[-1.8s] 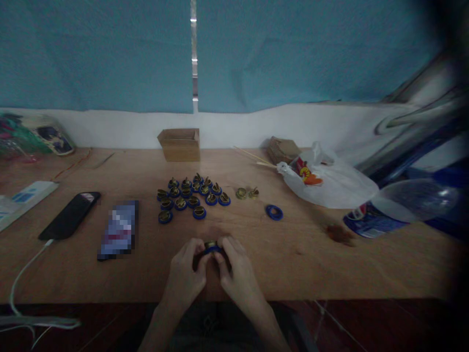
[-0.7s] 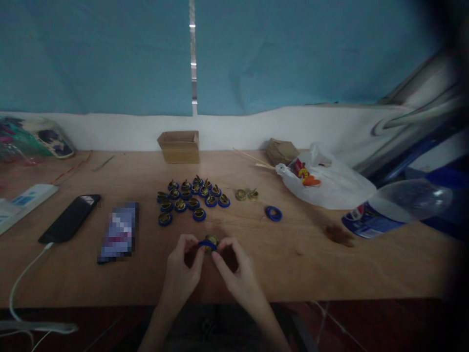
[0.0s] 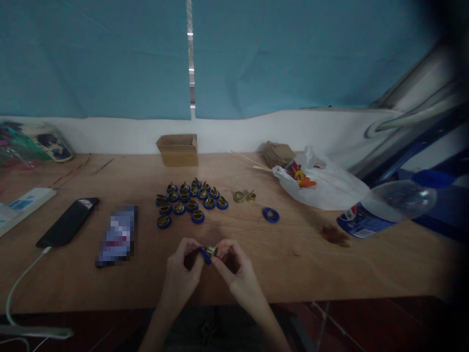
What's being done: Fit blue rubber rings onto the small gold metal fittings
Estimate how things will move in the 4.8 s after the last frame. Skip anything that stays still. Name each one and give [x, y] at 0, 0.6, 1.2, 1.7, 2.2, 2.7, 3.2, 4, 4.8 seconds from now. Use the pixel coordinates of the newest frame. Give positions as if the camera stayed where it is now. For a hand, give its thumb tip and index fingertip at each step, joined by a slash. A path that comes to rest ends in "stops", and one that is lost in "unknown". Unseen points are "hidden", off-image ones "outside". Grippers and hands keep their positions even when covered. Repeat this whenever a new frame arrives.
blue rubber ring: [205, 255] [207, 258] [208, 283] [206, 282] [207, 282] [207, 275] [208, 275] [204, 267] [208, 267]
gold metal fitting: [212, 251] [216, 254] [215, 254] [214, 254] [216, 254] [212, 252] [212, 251] [204, 243] [208, 251]
left hand: [201, 252]/[201, 250] [205, 254]/[207, 250] [217, 268]/[221, 245] [211, 267]/[219, 248] [213, 266]/[219, 247] [213, 263]/[215, 245] [214, 262]/[216, 246] [208, 251]/[205, 238] [204, 263]/[212, 242]
right hand: [214, 257]/[217, 252] [218, 251]/[221, 248] [219, 258]/[219, 251] [218, 261]/[220, 257] [219, 261]/[221, 261] [232, 243]/[235, 247] [231, 243]/[231, 240] [246, 249]/[244, 228] [218, 258]/[208, 240]

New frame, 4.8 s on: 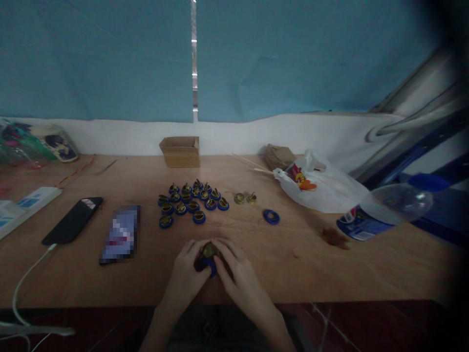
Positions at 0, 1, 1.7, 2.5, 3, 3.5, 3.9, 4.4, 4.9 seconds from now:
blue rubber ring: [209, 266] [208, 256] [244, 223] [269, 214] stops
gold metal fitting: [209, 250] [239, 194] [237, 189] stops
blue rubber ring: [199, 218] [199, 218] [199, 218] [199, 218] [199, 219] [203, 227] [217, 228] [212, 259] [209, 259]
gold metal fitting: [199, 215] [199, 215] [199, 215] [199, 215] [199, 216] [203, 224] [216, 224] [211, 260] [212, 265]
left hand: [205, 263]/[212, 243] [206, 252]/[207, 246] [191, 245]/[194, 243] [194, 245]/[197, 244] [190, 244]/[192, 244] [191, 245]/[196, 246] [198, 247]/[203, 247] [203, 253]/[212, 248] [211, 269]/[213, 250]
right hand: [219, 257]/[209, 240] [244, 203]/[244, 195] [242, 229]/[239, 217] [263, 214]/[262, 208] [204, 226]/[199, 219] [212, 225]/[207, 224] [224, 222]/[224, 225] [220, 273]/[208, 259] [225, 268]/[222, 256]

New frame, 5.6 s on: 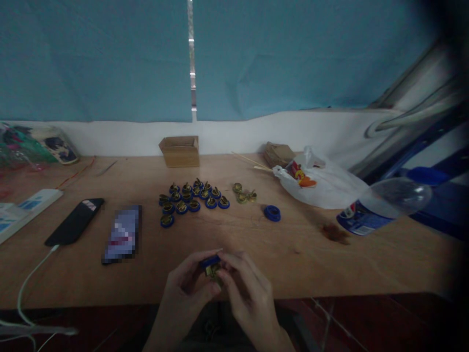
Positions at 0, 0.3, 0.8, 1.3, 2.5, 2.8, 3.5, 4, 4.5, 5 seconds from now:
blue rubber ring: [210, 261] [214, 260] [218, 264] [216, 261] [188, 257] [196, 259] [217, 249] [216, 242] [218, 240] [212, 234]
gold metal fitting: [213, 272] [215, 270] [218, 272] [217, 267] [225, 252] [228, 245] [202, 264] [203, 259] [214, 261] [225, 252]
left hand: [220, 281]/[217, 254] [223, 281]/[220, 256] [229, 285]/[227, 257] [224, 282]/[223, 253] [191, 252]/[188, 246] [203, 252]/[200, 243] [205, 242]/[211, 238] [206, 241]/[209, 237] [206, 238]/[218, 242] [211, 251]/[221, 242]
right hand: [224, 271]/[217, 258] [229, 272]/[224, 261] [231, 268]/[232, 272] [231, 267]/[226, 269] [233, 251]/[237, 263] [231, 252]/[235, 261] [233, 268]/[229, 264] [214, 277]/[206, 268] [223, 263]/[221, 275] [235, 247]/[230, 257]

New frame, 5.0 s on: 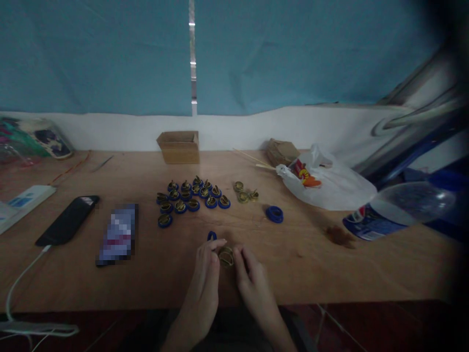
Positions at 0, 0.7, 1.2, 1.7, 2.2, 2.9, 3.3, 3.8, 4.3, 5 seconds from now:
blue rubber ring: [212, 238] [198, 238] [201, 243] [210, 258] [270, 217] [278, 214] stops
gold metal fitting: [226, 256] [239, 215] [237, 202] stops
blue rubber ring: [165, 222] [165, 222] [165, 222] [165, 222] [165, 222] [165, 222] [166, 222] [199, 243] [218, 257] [213, 259]
gold metal fitting: [165, 219] [165, 219] [165, 219] [165, 219] [165, 219] [165, 219] [166, 219] [196, 248] [216, 265] [215, 264]
left hand: [211, 256]/[222, 245] [208, 254]/[211, 246] [201, 253]/[208, 248] [206, 253]/[206, 248] [211, 256]/[215, 256] [196, 247]/[201, 246] [167, 224]/[165, 211] [195, 254]/[195, 238] [214, 278]/[206, 241] [208, 268]/[215, 255]
right hand: [236, 251]/[231, 260] [249, 211]/[244, 217] [246, 199]/[246, 197] [218, 250]/[214, 250] [272, 218]/[270, 216] [286, 211]/[287, 212] [262, 242]/[259, 242] [222, 264]/[224, 249] [226, 264]/[226, 254] [227, 270]/[221, 256]

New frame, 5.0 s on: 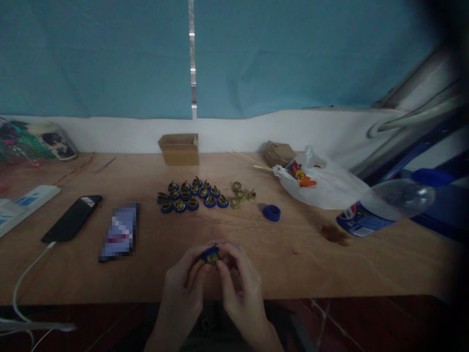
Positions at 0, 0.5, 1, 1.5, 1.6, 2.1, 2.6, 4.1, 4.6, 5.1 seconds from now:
blue rubber ring: [210, 253] [212, 259] [213, 256] [213, 257] [213, 257] [211, 262] [202, 260] stops
gold metal fitting: [212, 257] [213, 255] [213, 251] [213, 251] [213, 250] [216, 252] [227, 245] [213, 251] [215, 260] [214, 260]
left hand: [206, 262]/[212, 250] [204, 263]/[214, 248] [200, 261]/[207, 254] [202, 262]/[201, 254] [203, 263]/[202, 256] [206, 260]/[203, 258] [213, 260]/[212, 264] [211, 250]/[219, 254] [215, 256]/[218, 261] [210, 258]/[215, 261]
right hand: [224, 263]/[218, 249] [224, 265]/[218, 260] [220, 261]/[219, 254] [218, 261]/[219, 252] [218, 260]/[220, 254] [223, 256]/[224, 258] [235, 254]/[234, 252] [215, 268]/[215, 268] [217, 274]/[219, 284] [217, 279]/[223, 293]

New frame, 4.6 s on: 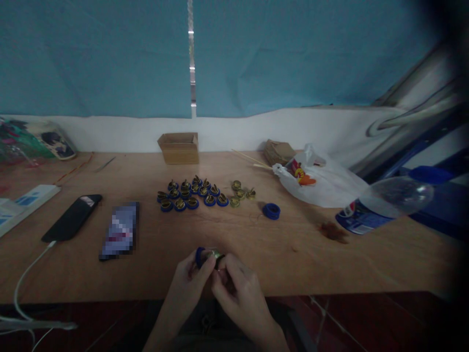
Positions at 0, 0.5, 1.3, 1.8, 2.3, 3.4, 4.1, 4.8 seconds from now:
blue rubber ring: [199, 257] [201, 258] [196, 250] [208, 255] [208, 248] [207, 248] [272, 206] [272, 207]
gold metal fitting: [215, 257] [214, 258] [207, 251] [216, 253] [251, 202] [247, 185] stops
left hand: [215, 254]/[218, 258] [210, 256]/[215, 259] [210, 259]/[206, 243] [215, 267]/[215, 251] [211, 257]/[211, 247] [208, 259]/[203, 234] [195, 256]/[199, 244] [197, 205]/[195, 199]
right hand: [217, 271]/[219, 281] [217, 276]/[223, 290] [220, 244]/[220, 236] [216, 265]/[211, 247] [248, 206]/[247, 198] [215, 247]/[210, 250] [278, 209]/[274, 211] [282, 214]/[280, 209]

